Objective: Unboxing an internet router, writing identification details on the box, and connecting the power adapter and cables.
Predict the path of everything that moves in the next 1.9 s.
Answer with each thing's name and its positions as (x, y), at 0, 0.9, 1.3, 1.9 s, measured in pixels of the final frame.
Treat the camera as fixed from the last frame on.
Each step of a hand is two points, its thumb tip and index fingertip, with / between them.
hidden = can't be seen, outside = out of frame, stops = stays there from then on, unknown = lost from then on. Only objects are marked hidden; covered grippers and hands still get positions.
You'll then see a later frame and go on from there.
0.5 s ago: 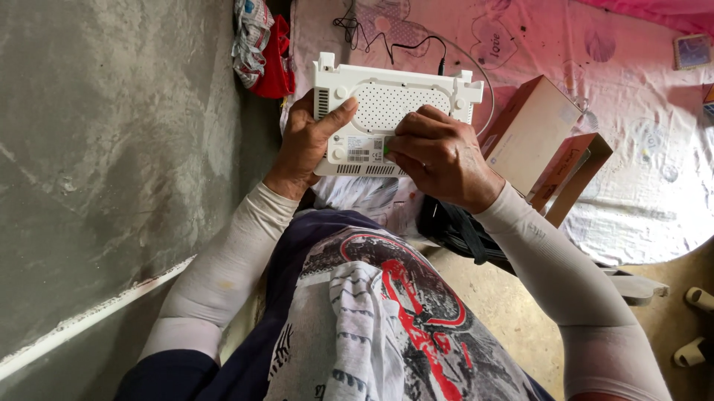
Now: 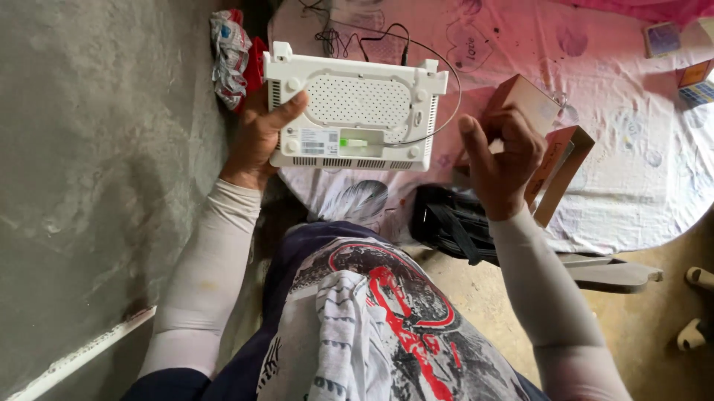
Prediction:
white internet router with attached cables: (355, 114) (391, 46) (387, 43) (303, 93)
left hand: (302, 96)/(311, 85) (328, 80)/(368, 64) (336, 78)/(361, 64) (297, 68)/(333, 47)
right hand: (443, 137)/(451, 137) (428, 114)/(425, 93) (422, 116)/(423, 95) (358, 167)/(382, 113)

